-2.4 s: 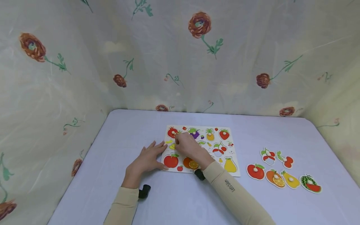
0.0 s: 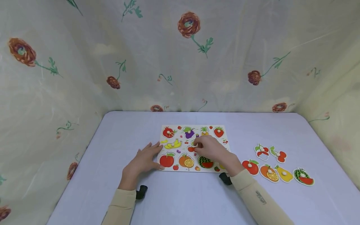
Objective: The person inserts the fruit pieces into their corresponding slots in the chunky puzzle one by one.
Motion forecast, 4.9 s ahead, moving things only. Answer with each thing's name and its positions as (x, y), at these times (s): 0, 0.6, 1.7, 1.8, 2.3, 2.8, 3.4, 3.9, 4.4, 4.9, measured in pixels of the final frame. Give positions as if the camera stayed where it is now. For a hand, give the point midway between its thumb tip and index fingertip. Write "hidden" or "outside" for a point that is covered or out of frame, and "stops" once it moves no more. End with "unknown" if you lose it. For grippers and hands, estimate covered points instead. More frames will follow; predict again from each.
right hand: (199, 146) (206, 145) (223, 146) (225, 146) (235, 147) (246, 148) (258, 148) (269, 148) (276, 150) (276, 152)

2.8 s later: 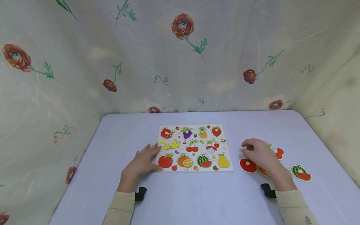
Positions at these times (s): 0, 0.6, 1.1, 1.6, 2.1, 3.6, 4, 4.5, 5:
red cherry puzzle piece: (278, 153) hidden hidden (274, 149) (273, 149) (253, 150) (247, 150) (236, 148) (227, 148)
right hand: (243, 146) (255, 146) (267, 146) (273, 148) (274, 149) (254, 149) (248, 148) (237, 145) (229, 144)

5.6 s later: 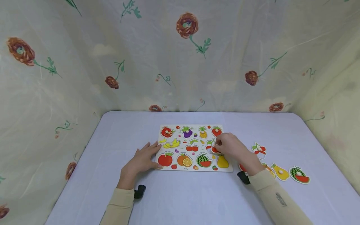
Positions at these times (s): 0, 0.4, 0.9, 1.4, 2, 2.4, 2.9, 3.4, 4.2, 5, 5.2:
red cherry puzzle piece: (217, 148) (212, 148) (206, 147) (200, 146) (194, 145) stops
right hand: (220, 145) (214, 145) (209, 144) (204, 143) (199, 142) (196, 142) (195, 143) (196, 143) (199, 144) (207, 141) (210, 142)

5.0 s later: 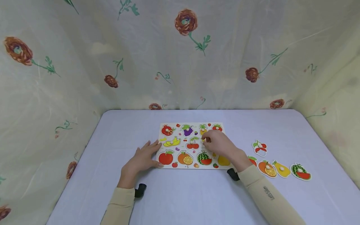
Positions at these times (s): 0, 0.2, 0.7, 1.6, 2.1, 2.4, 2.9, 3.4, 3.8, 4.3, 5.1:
right hand: (207, 140) (210, 140) (215, 142) (226, 140) (234, 140) (239, 139) (248, 140) (256, 143) (258, 143) (259, 145) (256, 145)

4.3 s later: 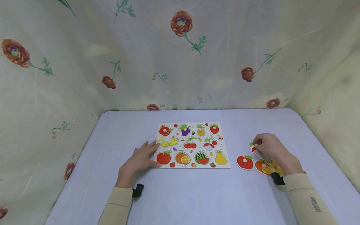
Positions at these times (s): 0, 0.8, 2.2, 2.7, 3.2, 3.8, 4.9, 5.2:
red and white lychee puzzle piece: (255, 148) (251, 148) (229, 149) (222, 150) (215, 148) (211, 146) (208, 144) (208, 144)
right hand: (255, 144) (253, 144) (232, 144) (226, 146) (219, 144) (217, 143) (213, 140) (213, 140)

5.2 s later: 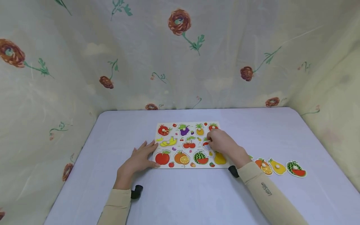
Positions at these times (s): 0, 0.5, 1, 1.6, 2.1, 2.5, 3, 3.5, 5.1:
right hand: (213, 140) (213, 140) (218, 141) (229, 142) (235, 146) (237, 150) (240, 154) (245, 158) (242, 156)

